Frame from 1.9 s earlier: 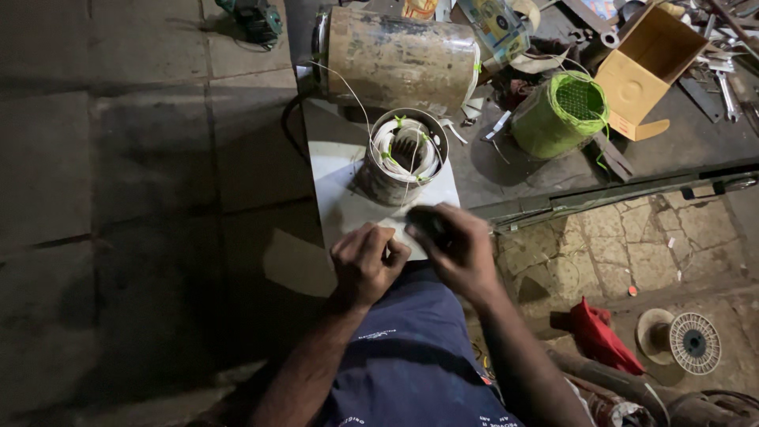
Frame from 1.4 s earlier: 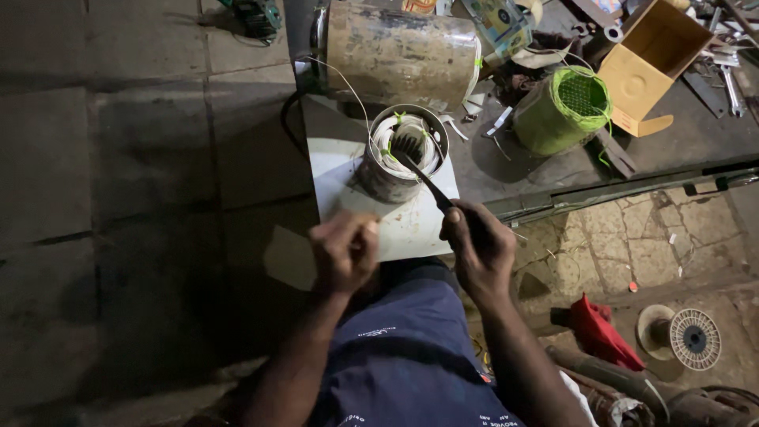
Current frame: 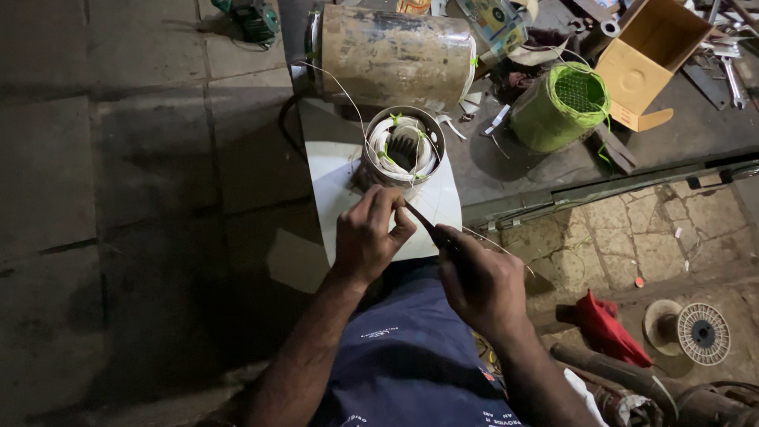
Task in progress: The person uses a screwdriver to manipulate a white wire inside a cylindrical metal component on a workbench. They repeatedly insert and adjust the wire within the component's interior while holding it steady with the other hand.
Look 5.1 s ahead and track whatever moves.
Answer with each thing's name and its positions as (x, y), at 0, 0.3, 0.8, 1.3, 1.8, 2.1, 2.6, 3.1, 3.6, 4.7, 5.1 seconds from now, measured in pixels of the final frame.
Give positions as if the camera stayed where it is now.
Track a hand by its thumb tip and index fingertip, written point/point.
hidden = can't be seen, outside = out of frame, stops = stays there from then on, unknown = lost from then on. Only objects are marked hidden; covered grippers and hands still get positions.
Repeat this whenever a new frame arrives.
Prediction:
black-handled knife-like blade tool: (435, 234) (431, 248) (434, 257) (460, 255) (454, 255) (445, 245) (496, 243) (529, 343) (464, 328) (434, 279) (420, 255)
white lead wire: (414, 176) (412, 178) (413, 182) (413, 182) (400, 187) hidden hidden hidden hidden hidden (347, 183)
left hand: (401, 206)/(396, 202) (388, 208)/(383, 201) (362, 201)/(355, 206) (408, 220)/(402, 209) (384, 232)/(393, 238) (375, 227)/(386, 235) (408, 235)/(389, 199) (392, 235)/(410, 210) (383, 215)/(398, 190) (356, 210)/(363, 212) (329, 219)/(337, 221)
right hand: (443, 256)/(441, 226) (442, 269)/(435, 243) (457, 279)/(445, 253) (487, 275)/(479, 251) (475, 276)/(469, 245) (450, 265)/(453, 241) (496, 268)/(502, 245) (537, 332)/(520, 301) (462, 342)/(467, 320) (442, 302)/(440, 280) (428, 276)/(426, 248)

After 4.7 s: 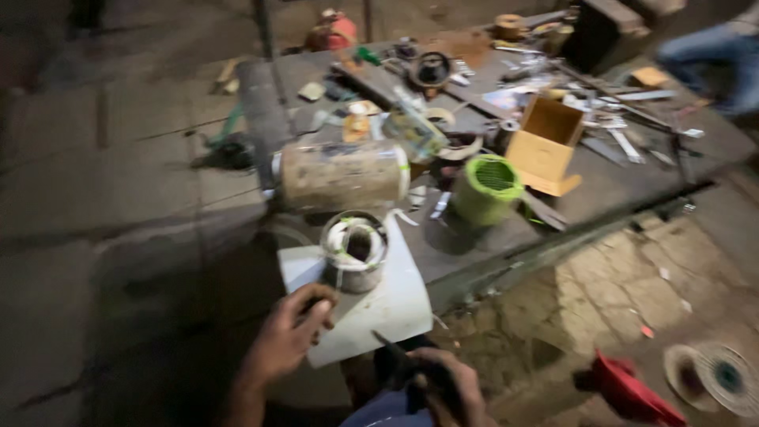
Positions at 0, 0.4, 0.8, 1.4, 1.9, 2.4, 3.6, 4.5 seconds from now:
black-handled knife-like blade tool: (404, 358) (384, 335) (379, 312) (365, 322) (365, 316) (371, 318) (364, 330) (361, 309)
white lead wire: hidden (320, 285) (339, 277) (338, 281) (339, 273) (338, 279) (338, 282) (331, 275)
left hand: (327, 305)/(334, 306) (307, 320)/(315, 321) (326, 318)/(328, 322) (327, 319)/(330, 321) (325, 313)/(328, 316) (325, 315)/(329, 318) (332, 321)/(324, 318) (321, 318)/(330, 314)
right hand: (416, 380)/(410, 359) (394, 354)/(388, 328) (394, 335)/(380, 307) (374, 334)/(369, 314) (372, 339)/(367, 314) (372, 336)/(367, 316) (376, 341)/(370, 323) (368, 326)/(363, 310)

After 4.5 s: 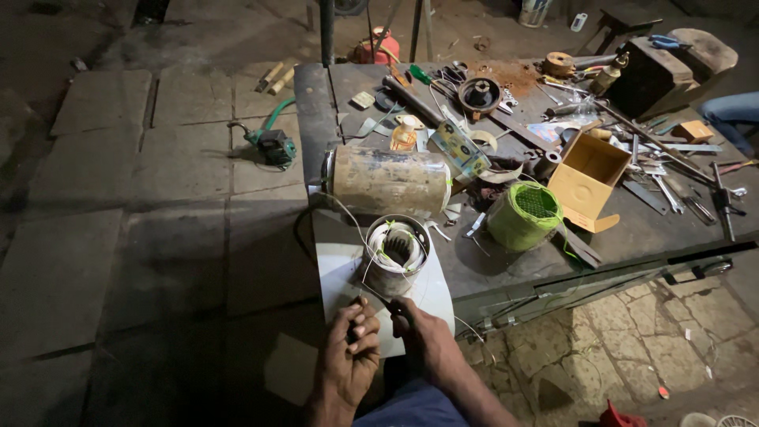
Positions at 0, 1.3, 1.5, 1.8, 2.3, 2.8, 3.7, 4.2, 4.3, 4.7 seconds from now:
right hand: (396, 323)/(392, 308) (404, 320)/(396, 303) (403, 322)/(396, 305) (402, 326)/(395, 304) (406, 326)/(395, 302) (409, 328)/(398, 302) (414, 326)/(400, 299) (411, 334)/(401, 298) (409, 351)/(401, 302) (413, 327)/(404, 301)

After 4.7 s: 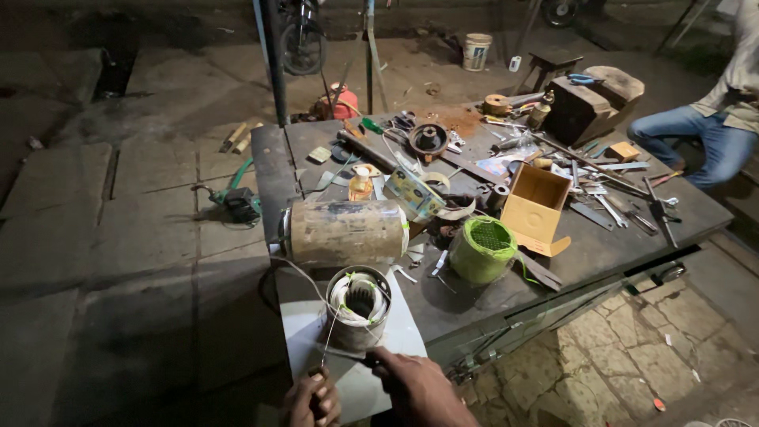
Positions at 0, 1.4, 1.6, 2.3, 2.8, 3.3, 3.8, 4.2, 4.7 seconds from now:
black-handled knife-like blade tool: (365, 359) (366, 373) (371, 370) (371, 373) (380, 369) (375, 365) (372, 363) (370, 364) (367, 358)

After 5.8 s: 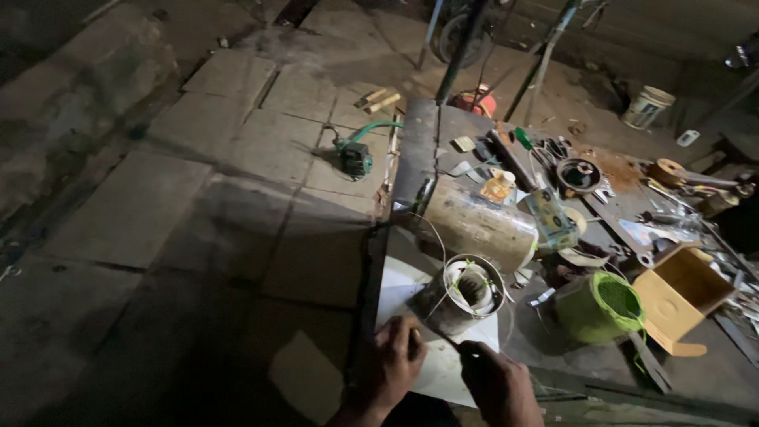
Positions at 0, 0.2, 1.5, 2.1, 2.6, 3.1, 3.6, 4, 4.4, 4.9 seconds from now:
black-handled knife-like blade tool: (458, 348) (464, 350) (471, 338) (464, 339) (456, 318) (445, 316) (447, 313) (448, 316) (445, 318) (459, 321)
white lead wire: (436, 306) (441, 308) (450, 304) (441, 301) (435, 298) (429, 295) (437, 297) (449, 296) (451, 297) (438, 299)
left hand: (419, 331)/(412, 322) (422, 335)/(419, 328) (429, 330)/(423, 325) (425, 324)/(423, 329) (430, 330)/(431, 337) (424, 331)/(425, 334) (426, 336)/(430, 318) (419, 337)/(434, 322) (419, 338)/(423, 329) (413, 326)/(414, 328)
right hand: (466, 363)/(464, 347) (470, 361)/(471, 347) (474, 353)/(477, 342) (473, 350)/(473, 337) (457, 333)/(461, 310) (442, 325)/(441, 312) (443, 324)/(442, 314) (443, 323)/(443, 314) (440, 324)/(442, 313) (457, 338)/(461, 319)

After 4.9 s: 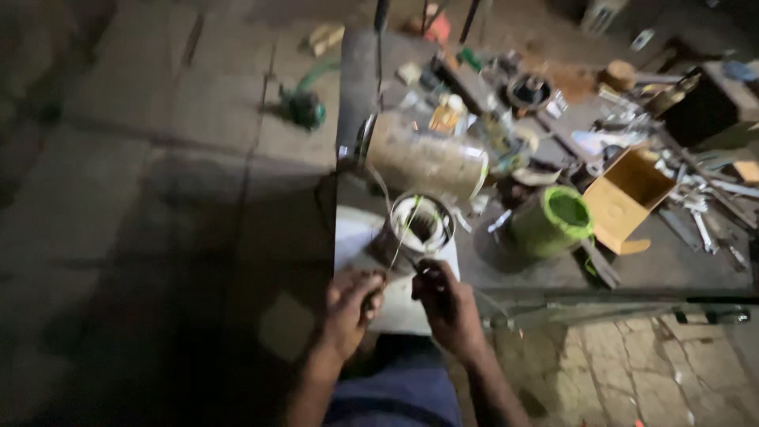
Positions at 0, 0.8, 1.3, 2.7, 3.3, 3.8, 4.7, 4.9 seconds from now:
black-handled knife-like blade tool: (419, 268) (406, 290) (404, 288) (421, 281) (408, 279) (403, 280) (395, 284) (393, 283)
left hand: (374, 280)/(377, 281) (372, 277)/(373, 281) (371, 276)/(371, 280) (371, 278)/(374, 284) (376, 274)/(379, 275) (370, 278)/(372, 281) (364, 281)/(365, 285) (363, 278)/(359, 289)
right hand: (418, 286)/(421, 266) (408, 300)/(408, 283) (408, 296)/(406, 279) (425, 296)/(426, 280) (420, 298)/(406, 274) (422, 305)/(406, 273) (410, 311)/(393, 280) (410, 308)/(395, 279)

